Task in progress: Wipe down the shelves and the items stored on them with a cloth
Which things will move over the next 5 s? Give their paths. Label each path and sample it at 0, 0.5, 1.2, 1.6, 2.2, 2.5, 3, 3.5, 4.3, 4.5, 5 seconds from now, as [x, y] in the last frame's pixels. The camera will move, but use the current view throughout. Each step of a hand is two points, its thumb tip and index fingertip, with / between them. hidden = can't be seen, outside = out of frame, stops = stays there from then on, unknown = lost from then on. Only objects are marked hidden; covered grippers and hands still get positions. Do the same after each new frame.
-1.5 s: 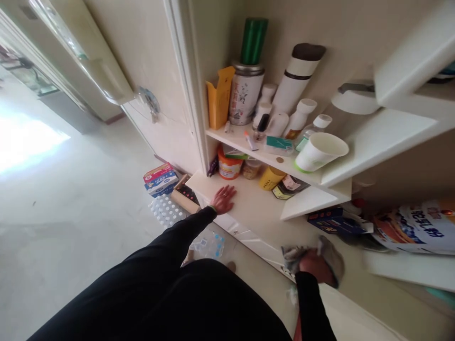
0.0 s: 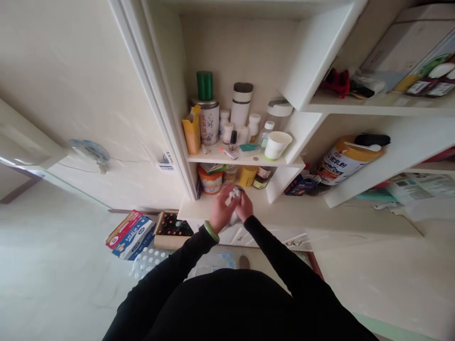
grey cloth with blue trim: [233, 203] [248, 205] [279, 186] [304, 176] [293, 180] [291, 184] [291, 185] [274, 195] [256, 212] stops
white paper cup with green base: [277, 145] [277, 145] [277, 145] [277, 145] [277, 145] [275, 144] [275, 145] [271, 159] [251, 194] [258, 191] [318, 165]
left hand: [236, 194]/[236, 186] [256, 165]/[255, 157] [332, 100]/[328, 105] [319, 95]/[310, 104] [283, 152]/[267, 126] [278, 152]/[262, 128] [276, 153]/[264, 134] [274, 167]/[265, 153] [254, 199]/[247, 187] [260, 196]/[252, 185] [272, 196]/[263, 179]
right hand: [232, 197]/[233, 195] [240, 216]/[239, 202] [281, 183]/[281, 172] [303, 174]/[309, 163] [293, 176]/[293, 168] [293, 178]/[294, 169] [291, 178]/[292, 169] [273, 188]/[272, 181] [254, 207]/[259, 188] [259, 202]/[264, 183] [305, 181]/[319, 161]

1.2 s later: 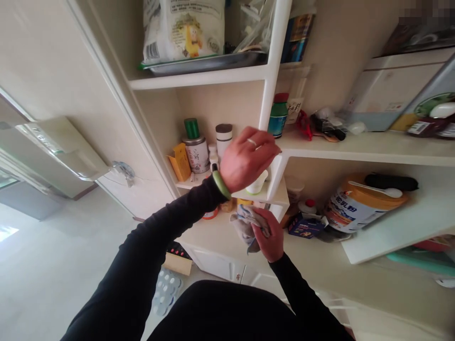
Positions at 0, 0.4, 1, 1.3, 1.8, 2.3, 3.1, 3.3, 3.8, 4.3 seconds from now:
grey cloth with blue trim: [247, 225] [266, 220] [260, 222] [258, 225] [261, 226] [250, 234] [238, 248] [238, 248] [238, 248] [239, 236]
white paper cup with green base: [257, 183] [257, 183] [257, 183] [255, 179] [255, 180] [244, 195] [235, 227] [240, 224] [286, 210] [443, 118]
left hand: [274, 150]/[275, 154] [279, 141]/[269, 149] [259, 188]/[240, 164] [260, 187]/[241, 164] [258, 188]/[244, 169] [247, 203]/[237, 188] [236, 233]/[229, 219] [242, 231]/[234, 218] [250, 234]/[245, 213] [233, 247]/[237, 231]
right hand: [253, 221]/[253, 210] [270, 217]/[275, 206] [264, 216]/[264, 208] [265, 219]/[265, 209] [265, 218]/[266, 209] [252, 225]/[251, 217] [237, 241]/[246, 221] [239, 237]/[248, 218] [275, 224]/[293, 204] [409, 137]/outside

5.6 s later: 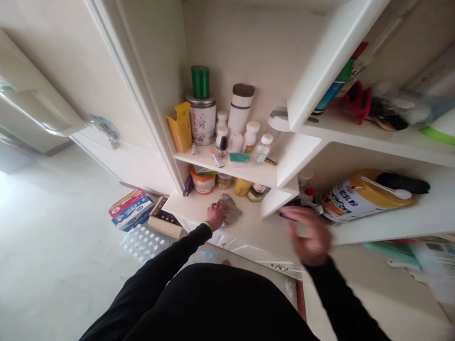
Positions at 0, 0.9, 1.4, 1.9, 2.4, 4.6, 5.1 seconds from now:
flat teal plastic case: [240, 158] [243, 160] [243, 165] [217, 199] [207, 207] [199, 200] [199, 200]
small clear bottle with white cap: [262, 149] [261, 150] [267, 152] [262, 154] [254, 159] hidden hidden
left hand: [222, 218]/[227, 208] [235, 167]/[236, 153] [240, 173]/[237, 156] [217, 205]/[210, 194] [208, 211]/[203, 205] [223, 157]/[221, 144] [223, 153]/[218, 144]
right hand: [294, 217]/[294, 212] [252, 159]/[267, 144] [257, 161]/[268, 148] [255, 167]/[266, 150] [251, 172]/[258, 153] [243, 141]/[254, 130] [247, 143]/[255, 129]

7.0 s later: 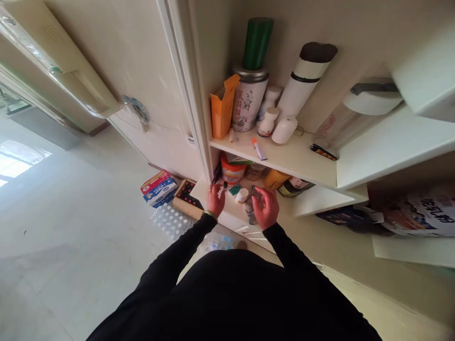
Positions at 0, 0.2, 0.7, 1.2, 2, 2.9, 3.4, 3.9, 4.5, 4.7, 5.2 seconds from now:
small glue tube with orange cap: [258, 148] [258, 148] [267, 154] [331, 183] [335, 187] outside hidden hidden hidden hidden hidden
dark nail clipper: [324, 152] [324, 152] [324, 152] [332, 152] [338, 177] outside outside outside outside stops
clear container with white and grey lid: [355, 114] [355, 114] [355, 114] [355, 114] [355, 114] [355, 114] [355, 114] [355, 114] [355, 114] [358, 106] [346, 111]
left hand: [226, 188]/[225, 186] [233, 182]/[234, 183] [236, 156]/[242, 148] [318, 147]/[324, 153] [324, 173]/[329, 174] [353, 169]/[377, 145] [342, 167]/[365, 154] [306, 155]/[316, 145] [340, 142]/[330, 106] [363, 131]/[336, 91] [344, 131]/[326, 107]
right hand: [252, 194]/[254, 186] [257, 176]/[258, 160] [280, 162]/[272, 155] [351, 197]/[351, 189] [348, 192]/[348, 178] outside outside outside [300, 199]/[306, 179] [288, 210]/[292, 195] [302, 218]/[303, 209]

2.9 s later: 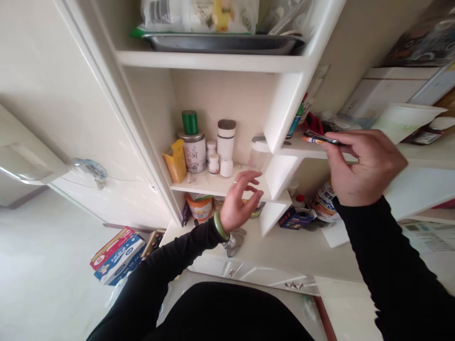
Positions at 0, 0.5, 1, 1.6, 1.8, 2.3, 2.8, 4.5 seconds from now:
grey cloth with blue trim: [235, 242] [235, 242] [235, 242] [235, 242] [235, 242] [235, 242] [235, 242] [291, 267]
dark nail clipper: [323, 137] [301, 137] stops
clear container with white and grey lid: [259, 154] [259, 154] [259, 154] [259, 154] [262, 150] [258, 153] [219, 218] [238, 234]
left hand: [261, 191]/[263, 175] [257, 190]/[263, 180] [240, 186]/[244, 178] [261, 172]/[247, 153] [272, 163]/[249, 143] [264, 164]/[249, 151] [235, 230]/[218, 208] [244, 246]/[232, 224]
right hand: [323, 142]/[326, 134] [307, 141]/[300, 136] [304, 144]/[298, 130] [249, 219]/[247, 203] [248, 232]/[248, 218] [262, 236]/[261, 227] [247, 242]/[248, 233] [294, 251]/[298, 259]

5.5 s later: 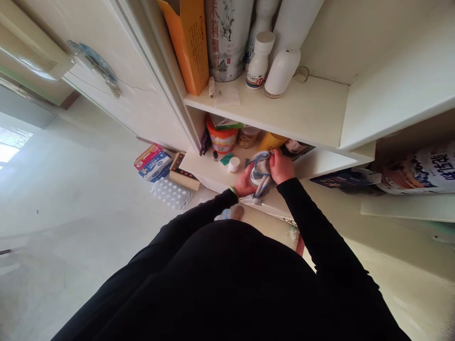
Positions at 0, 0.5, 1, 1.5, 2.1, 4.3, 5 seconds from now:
grey cloth with blue trim: [287, 186] [276, 175] [257, 174] [266, 173] [271, 195] [260, 209] [263, 192]
clear container with white and grey lid: [257, 177] [259, 174] [250, 183] [254, 175] [258, 174] [281, 174] hidden
rounded white container: [282, 72] [282, 72] [282, 72] [282, 72] [282, 72] [286, 81] [260, 184]
left hand: [267, 190]/[259, 164] [264, 188]/[258, 163] [262, 175]/[258, 164] [263, 185]/[257, 164] [264, 185]/[255, 161] [277, 94]/[285, 63] [266, 166]/[267, 188]

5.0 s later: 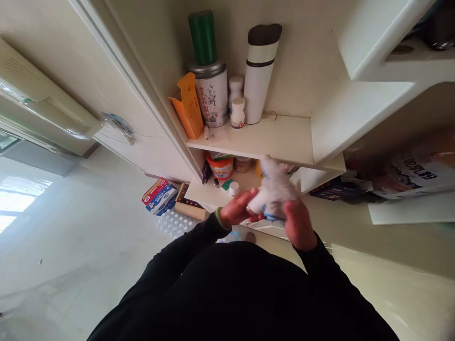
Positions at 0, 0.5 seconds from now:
grey cloth with blue trim: [260, 210] [257, 191]
left hand: [257, 187]/[264, 206] [268, 194]/[262, 192]

